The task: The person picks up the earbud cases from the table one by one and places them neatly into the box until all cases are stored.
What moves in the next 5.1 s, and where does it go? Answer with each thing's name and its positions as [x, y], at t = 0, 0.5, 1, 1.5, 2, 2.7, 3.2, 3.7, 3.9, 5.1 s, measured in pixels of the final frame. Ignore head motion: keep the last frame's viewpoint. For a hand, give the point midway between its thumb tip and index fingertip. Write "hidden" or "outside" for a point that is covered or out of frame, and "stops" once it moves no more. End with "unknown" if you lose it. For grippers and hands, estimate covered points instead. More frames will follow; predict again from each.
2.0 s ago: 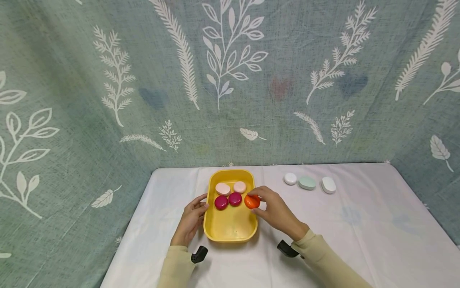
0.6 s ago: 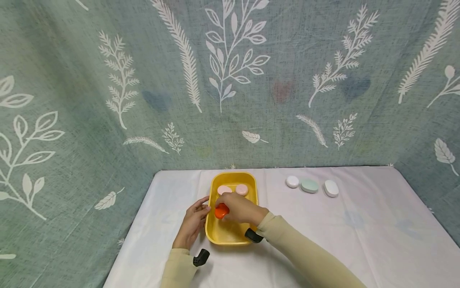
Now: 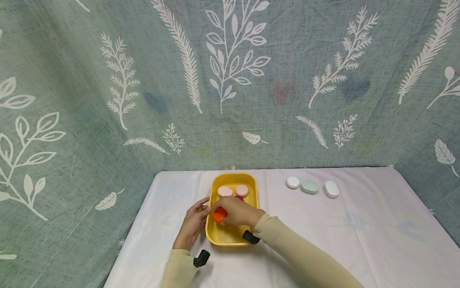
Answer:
oblong white earbud case: [331, 189] [331, 189] [331, 189] [331, 189] [331, 189] [332, 188] [331, 190] [326, 188] [322, 187] [267, 201]
right hand: [212, 219] [215, 218] [244, 200] [290, 197] [325, 192] [328, 190] [326, 191] [322, 190] [317, 188] [260, 202]

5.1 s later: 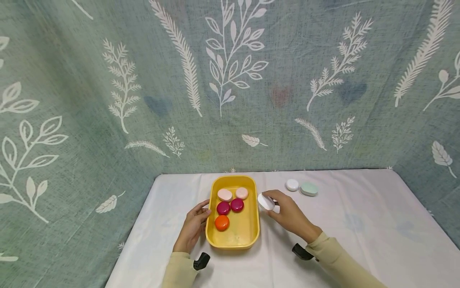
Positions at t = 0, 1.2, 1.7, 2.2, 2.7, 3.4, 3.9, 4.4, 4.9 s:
oblong white earbud case: [266, 202] [238, 213] [237, 215] [239, 219] stops
right hand: [260, 204] [232, 216] [231, 217] [231, 217] [238, 207] [286, 189] [308, 188] [310, 189] [307, 191]

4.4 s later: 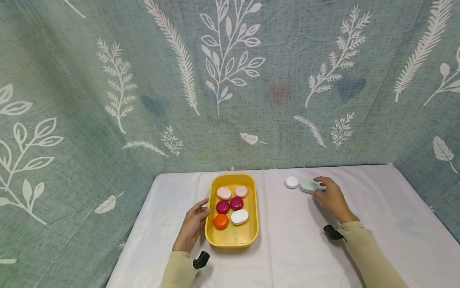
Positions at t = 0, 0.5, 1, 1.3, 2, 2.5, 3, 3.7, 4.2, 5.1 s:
mint green earbud case: [309, 186] [309, 186] [308, 186] [309, 189] [283, 201] [264, 206] [242, 212] [226, 224] [223, 230] [222, 236]
right hand: [309, 187] [306, 188] [304, 188] [305, 190] [278, 203] [258, 208] [236, 215] [220, 228] [216, 234] [220, 228]

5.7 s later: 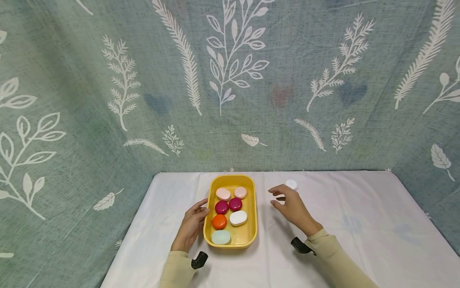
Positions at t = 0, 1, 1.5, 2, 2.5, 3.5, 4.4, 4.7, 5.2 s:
round white earbud case: [291, 184] [290, 185] [289, 187] [286, 191] [279, 195] [256, 203] [240, 226] [239, 228] [236, 232]
right hand: [264, 198] [291, 188] [286, 188] [280, 192] [273, 196] [249, 205] [233, 230] [231, 233] [230, 236]

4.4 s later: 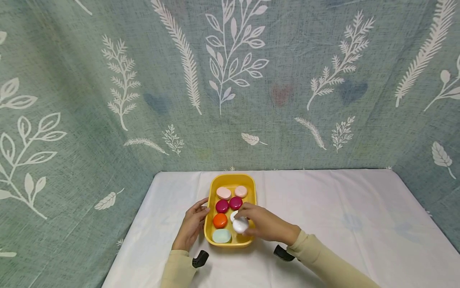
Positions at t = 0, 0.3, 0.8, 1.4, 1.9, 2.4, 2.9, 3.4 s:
round white earbud case: [241, 225] [239, 227] [237, 231] [238, 232] [241, 235] stops
right hand: [234, 229] [232, 232] [230, 235] [231, 236] [230, 232] [241, 220] [266, 213] [280, 212]

